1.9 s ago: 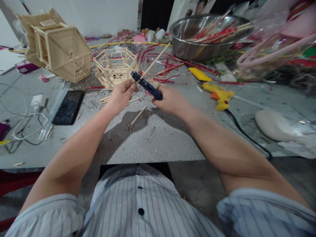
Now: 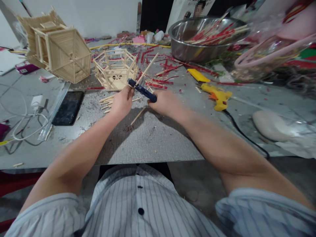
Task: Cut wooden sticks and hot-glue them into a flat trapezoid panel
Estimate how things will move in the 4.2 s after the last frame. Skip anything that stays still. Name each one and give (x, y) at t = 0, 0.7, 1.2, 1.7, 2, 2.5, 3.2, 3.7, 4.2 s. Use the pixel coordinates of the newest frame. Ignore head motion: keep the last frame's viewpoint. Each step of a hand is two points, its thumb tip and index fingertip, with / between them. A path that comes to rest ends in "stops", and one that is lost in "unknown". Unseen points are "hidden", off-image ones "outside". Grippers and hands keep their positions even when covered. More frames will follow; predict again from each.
blue cutting pliers: (144, 92) (148, 92) (156, 95) stops
short wooden stick: (138, 117) (138, 117) (138, 117) (138, 117) (143, 112) (141, 106) (137, 97) (137, 99) (136, 100)
short wooden stick: hidden (132, 96) (130, 106) (140, 106) (139, 104) (137, 101) (135, 97) (134, 99) (134, 99)
left hand: (132, 90)/(133, 96) (130, 99)/(130, 103) (135, 101)/(139, 106) (139, 112)/(137, 114) (142, 113)/(139, 114) (137, 115)/(141, 112) (140, 99)/(142, 99) stops
right hand: (150, 103)/(150, 104) (148, 103)/(153, 101) (151, 102)/(162, 93) stops

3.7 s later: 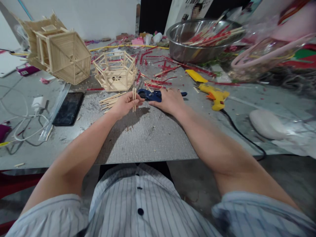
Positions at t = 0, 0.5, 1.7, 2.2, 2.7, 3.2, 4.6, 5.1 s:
short wooden stick: hidden hidden hidden hidden hidden hidden (142, 107) (139, 100)
left hand: (138, 101)/(140, 100) (137, 101)/(139, 100) (117, 100)/(119, 102) (124, 100)/(125, 102) (128, 103)/(129, 103) (131, 104)/(131, 104) (136, 106)/(137, 108) (135, 101)/(135, 105)
right hand: (148, 103)/(160, 92) (149, 102)/(160, 94) (150, 101)/(163, 93) (151, 98)/(160, 90) (131, 89)/(128, 86) (125, 91)/(121, 89) unknown

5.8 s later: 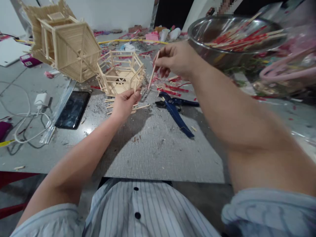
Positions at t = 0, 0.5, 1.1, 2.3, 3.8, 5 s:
long wooden stick: (154, 71) (155, 103) (154, 109) hidden hidden hidden
short wooden stick: (135, 91) (152, 103) (151, 110) hidden (145, 119) hidden
left hand: (139, 92)/(142, 95) (155, 112)/(156, 114) (154, 116)/(153, 117) (128, 107)/(128, 111) (141, 121)/(140, 120) (132, 113)/(132, 111)
right hand: (155, 65)/(155, 64) (150, 107)/(152, 107) (150, 108)/(149, 110) (151, 115)/(147, 113) (148, 120)/(146, 120) (148, 120)/(145, 116)

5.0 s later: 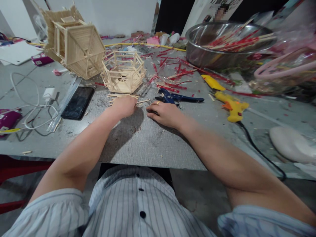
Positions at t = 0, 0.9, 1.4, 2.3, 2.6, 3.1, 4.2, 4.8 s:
wooden stick pavilion model: (74, 43) (74, 43) (74, 43) (74, 43) (74, 43) (76, 44) (72, 33) (68, 31)
short wooden stick: hidden hidden hidden (154, 108) (144, 106) (143, 109) stops
left hand: (134, 107)/(133, 106) (132, 105)/(131, 104) (132, 106)/(130, 106) (150, 109)/(148, 114) (96, 61)/(96, 52) (81, 59)/(69, 45) (93, 62)/(97, 64) (89, 68)/(92, 67)
right hand: (148, 114)/(145, 111) (148, 114)/(145, 111) (148, 114)/(145, 111) (153, 108)/(146, 105) (149, 108)/(144, 105) (149, 110)/(145, 108) stops

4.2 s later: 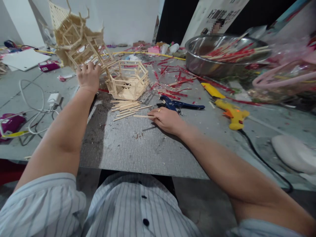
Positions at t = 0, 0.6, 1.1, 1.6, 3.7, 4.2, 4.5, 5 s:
wooden stick pavilion model: (80, 43) (77, 42) (76, 53) (80, 55) hidden hidden (80, 56) (85, 56)
left hand: (98, 70)/(102, 71) (94, 75)/(97, 74) (78, 72)/(77, 67) (75, 75)/(73, 70) unknown

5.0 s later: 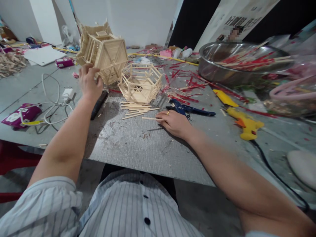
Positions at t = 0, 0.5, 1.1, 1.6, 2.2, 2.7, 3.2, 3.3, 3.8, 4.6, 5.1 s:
short wooden stick: (153, 119) (160, 120) (156, 121) (158, 120) (155, 122) (148, 121) (148, 121) (148, 121) (148, 121) (155, 121) (154, 122)
left hand: (101, 77)/(101, 71) (154, 122)/(153, 121) (149, 122)/(150, 122) (151, 121)/(153, 120) (149, 123)/(149, 124) (103, 76)/(100, 64) (110, 85)/(110, 71) (112, 88)/(114, 74) (117, 91)/(119, 77) (151, 120)/(148, 120) (149, 123)/(147, 124)

